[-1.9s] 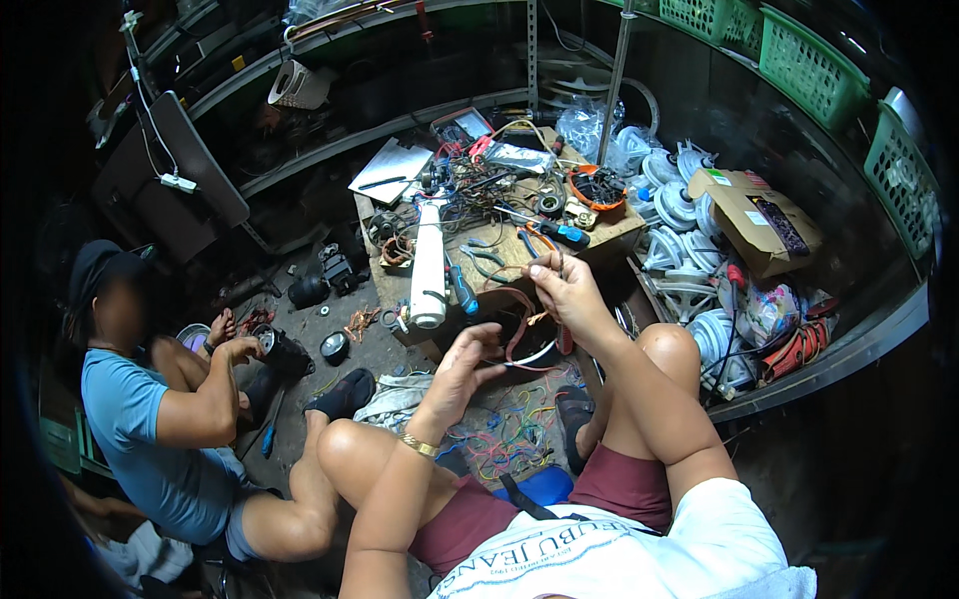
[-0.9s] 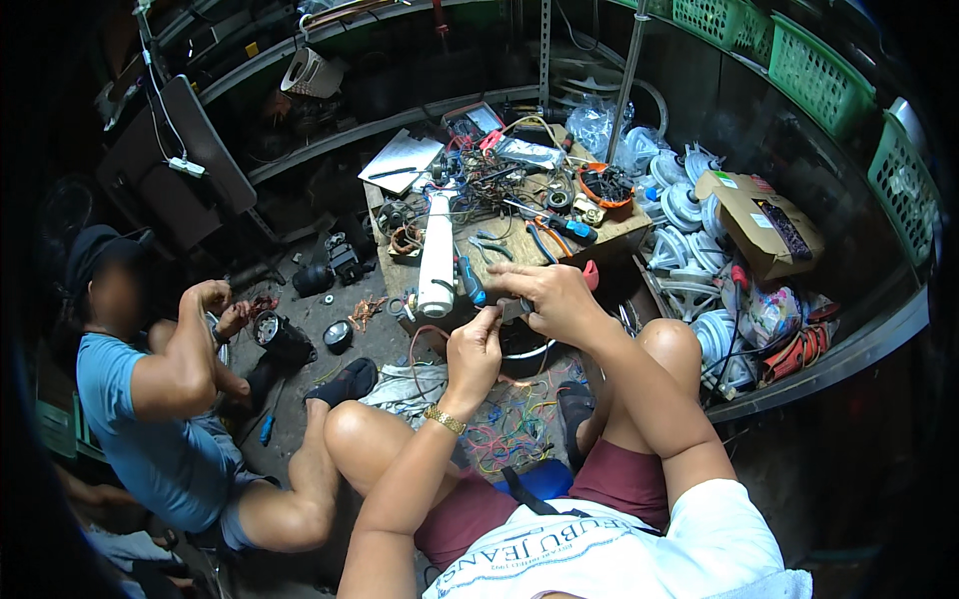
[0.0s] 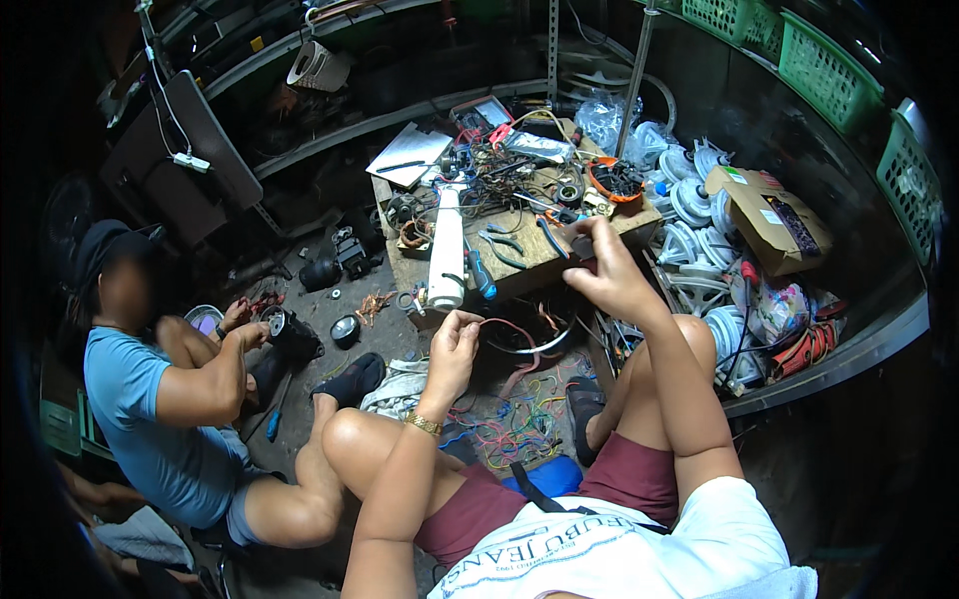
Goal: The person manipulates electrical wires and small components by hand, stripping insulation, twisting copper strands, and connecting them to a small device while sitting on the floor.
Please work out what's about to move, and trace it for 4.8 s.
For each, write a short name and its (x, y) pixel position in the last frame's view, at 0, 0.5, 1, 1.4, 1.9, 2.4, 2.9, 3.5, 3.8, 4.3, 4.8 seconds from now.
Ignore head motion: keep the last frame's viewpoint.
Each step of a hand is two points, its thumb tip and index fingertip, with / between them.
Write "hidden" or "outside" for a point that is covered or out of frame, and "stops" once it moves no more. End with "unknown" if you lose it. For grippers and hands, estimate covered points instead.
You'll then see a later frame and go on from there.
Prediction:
red utility knife: (587, 264) (543, 344) (546, 295) (522, 337) (518, 334) (521, 332) (522, 332) (534, 327) (539, 327) (549, 324) (559, 317)
reddish insulated copper wire: (509, 325) (494, 303) (518, 319) (521, 293) (528, 288) (528, 292) (523, 299) (523, 309) stops
left hand: (477, 324)/(482, 321) (476, 316)/(482, 306) (511, 336)/(513, 336) (495, 328)/(497, 330) (502, 334)/(502, 334) (500, 344)/(502, 345) (504, 348)/(506, 349) (504, 356)/(506, 358) stops
right hand: (570, 271)/(579, 231) (524, 293)/(517, 300) (525, 293)/(529, 293) (514, 327)/(501, 320) (513, 331)/(508, 321) (517, 327)/(513, 320) (519, 325)/(514, 320) (529, 319)/(522, 309) (527, 315)/(522, 306) (535, 303)/(530, 297) (540, 292)/(535, 290)

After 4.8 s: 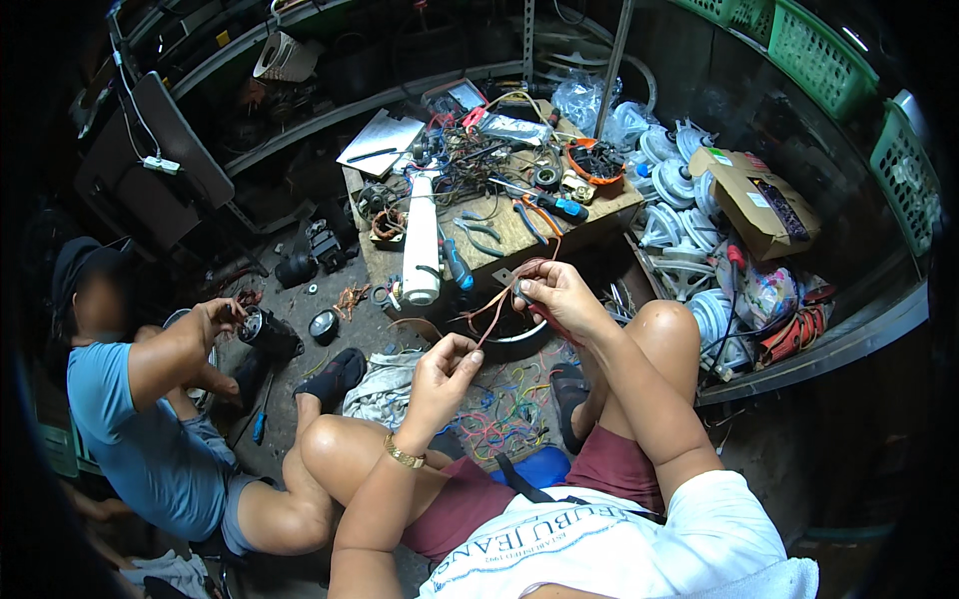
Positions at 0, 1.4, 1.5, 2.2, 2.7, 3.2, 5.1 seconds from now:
red utility knife: (539, 308) (506, 323) (525, 329) (462, 374) (612, 469) (599, 385) (543, 326)
reddish insulated copper wire: (501, 302) (481, 316) (475, 317) (452, 342) (588, 463) (563, 419) (499, 297)
left hand: (478, 353)/(478, 355) (476, 302)/(490, 300) (460, 296)/(474, 295) (422, 312)/(431, 314) (359, 345)/(363, 342) (533, 374)/(531, 318) (474, 322)/(485, 312)
right hand: (519, 283)/(514, 281) (496, 320)/(487, 310) (505, 328)/(487, 311) (442, 348)/(441, 362) (603, 417)/(606, 439) (615, 283)/(614, 322) (539, 252)/(531, 269)

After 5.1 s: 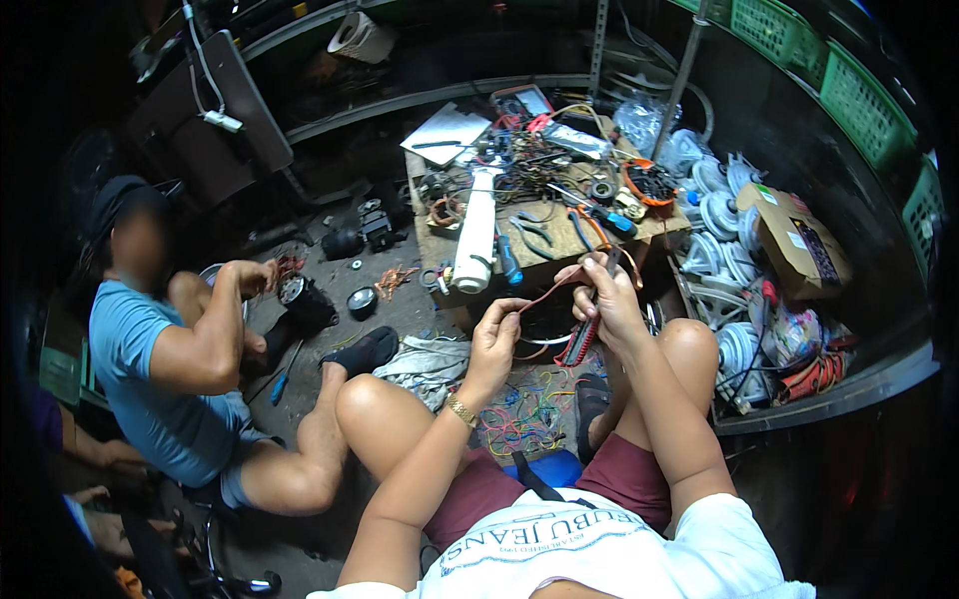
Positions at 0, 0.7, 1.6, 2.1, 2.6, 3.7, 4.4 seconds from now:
red utility knife: (584, 326) (586, 336) (586, 334) (543, 332) (548, 333) (555, 337) (585, 336)
reddish insulated copper wire: (547, 294) (560, 302) (545, 285) (584, 285) (591, 283) (588, 286) (574, 289)
left hand: (519, 314)/(531, 307) (527, 324)/(541, 308) (519, 317)/(526, 322) (527, 325)/(530, 331) (528, 332)/(532, 333) (534, 345)/(537, 345) (525, 337)/(531, 340)
right hand: (590, 256)/(581, 271) (591, 266)/(584, 278) (573, 305)/(564, 294) (541, 328)/(537, 321) (541, 328)/(540, 320) (552, 326)/(549, 323) (549, 333)/(554, 320)

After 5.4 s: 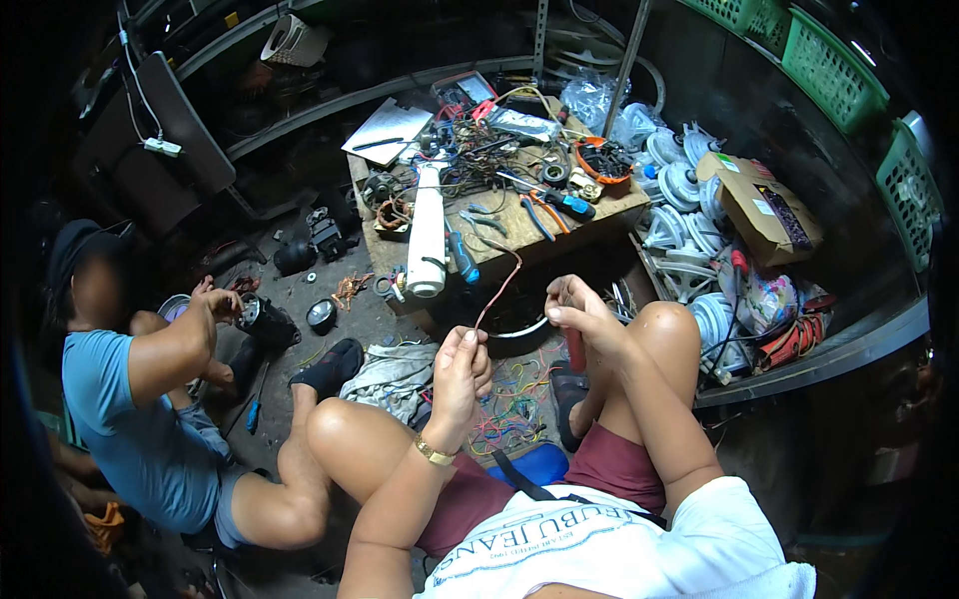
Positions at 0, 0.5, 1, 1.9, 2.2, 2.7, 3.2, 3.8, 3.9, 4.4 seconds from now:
red utility knife: (574, 337) (542, 332) (560, 316) (501, 345) (505, 342) (515, 341) (525, 337) (572, 352) (559, 347) (529, 342)
reddish insulated copper wire: (506, 282) (525, 289) (541, 286) (524, 287) (542, 279) (545, 285) (534, 292) (527, 324) (530, 318) (539, 298)
left hand: (472, 332)/(483, 341) (485, 340)/(496, 349) (516, 364)/(521, 374) (478, 346)/(493, 358) (486, 347)/(501, 358) (497, 352)/(506, 361) (496, 361)/(505, 374) (482, 384)/(490, 395) (486, 381)/(493, 393) (502, 351)/(503, 353)
right hand: (548, 306)/(547, 293) (508, 319)/(507, 309) (578, 248)/(573, 257) (497, 340)/(491, 328) (500, 335)/(498, 325) (512, 333)/(510, 326) (520, 329)/(519, 325) (551, 325)/(542, 314) (545, 332)/(537, 321) (524, 338)/(519, 334)

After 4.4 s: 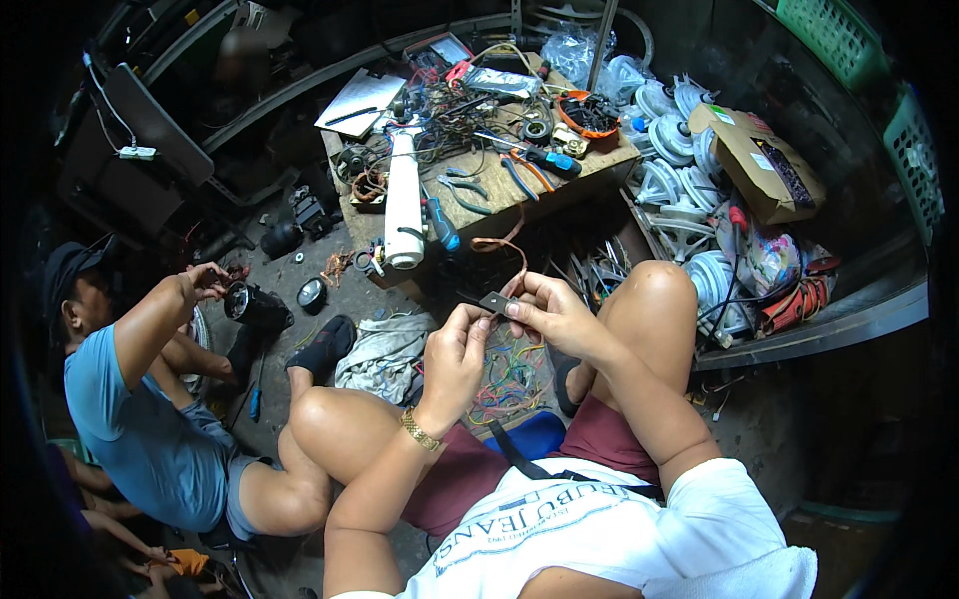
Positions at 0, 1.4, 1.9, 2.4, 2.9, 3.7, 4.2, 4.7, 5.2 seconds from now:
red utility knife: (512, 311) (511, 315) (546, 275) (534, 299) (516, 319) (516, 362) (552, 406) (574, 324) (536, 324)
reddish insulated copper wire: (521, 264) (512, 274) (510, 290) (498, 296) (492, 285) (491, 291) (526, 321) (536, 328) (484, 312)
left hand: (485, 322)/(487, 324) (485, 345)/(483, 346) (480, 352)/(482, 359) (484, 332)/(485, 334) (487, 304)/(490, 309) (429, 284)/(438, 291) (390, 277)/(390, 272) (514, 355)/(525, 345) (479, 356)/(498, 349)
right hand: (506, 307)/(502, 303) (506, 307)/(502, 307) (524, 278)/(519, 276) (489, 272)/(491, 276) (495, 267)/(496, 271) (505, 330)/(506, 339) (542, 348)/(543, 359) (581, 241)/(574, 254) (538, 267)/(522, 272)

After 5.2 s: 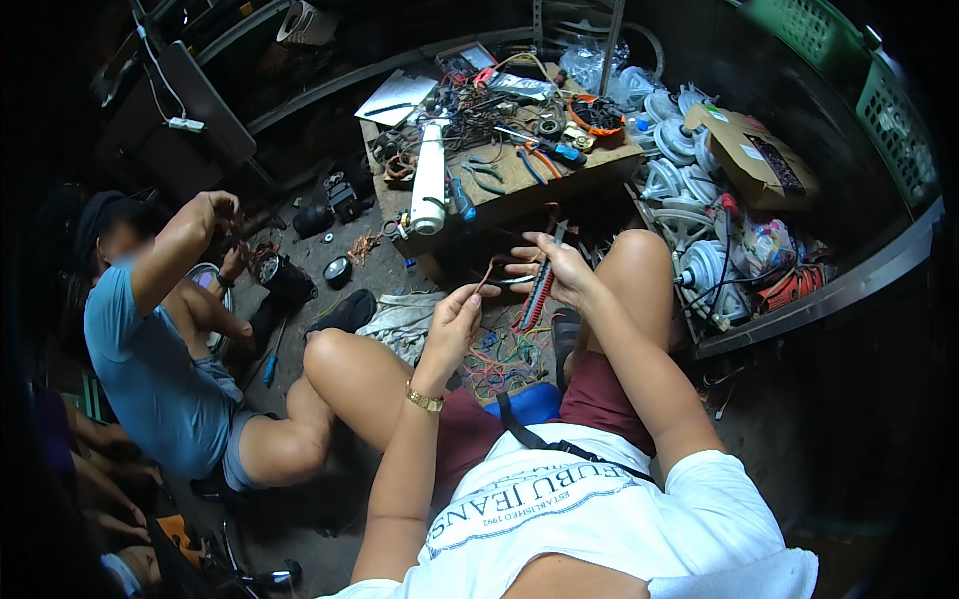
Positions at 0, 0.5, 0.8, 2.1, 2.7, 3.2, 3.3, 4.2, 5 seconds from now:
red utility knife: (539, 288) (542, 316) (530, 312) (555, 305) (509, 325) (501, 331) (500, 330) (500, 328) (508, 324)
reddish insulated copper wire: (491, 267) (511, 256) (518, 259) (531, 249) (540, 255) (554, 256) (554, 252) (549, 252) (532, 255)
left hand: (483, 295)/(500, 293) (504, 304)/(514, 303) (501, 300)/(504, 296) (505, 313)/(508, 300) (493, 327)/(498, 328) (490, 332)/(493, 332) (489, 331)/(492, 332) (487, 330)/(490, 334) (487, 350)/(491, 350)
right hand: (543, 235)/(529, 241) (518, 271)/(511, 280) (521, 262)/(516, 271) (530, 251)/(527, 257) (506, 319)/(498, 311) (499, 328)/(494, 317) (498, 327)/(493, 316) (497, 324)/(494, 318) (504, 318)/(503, 312)

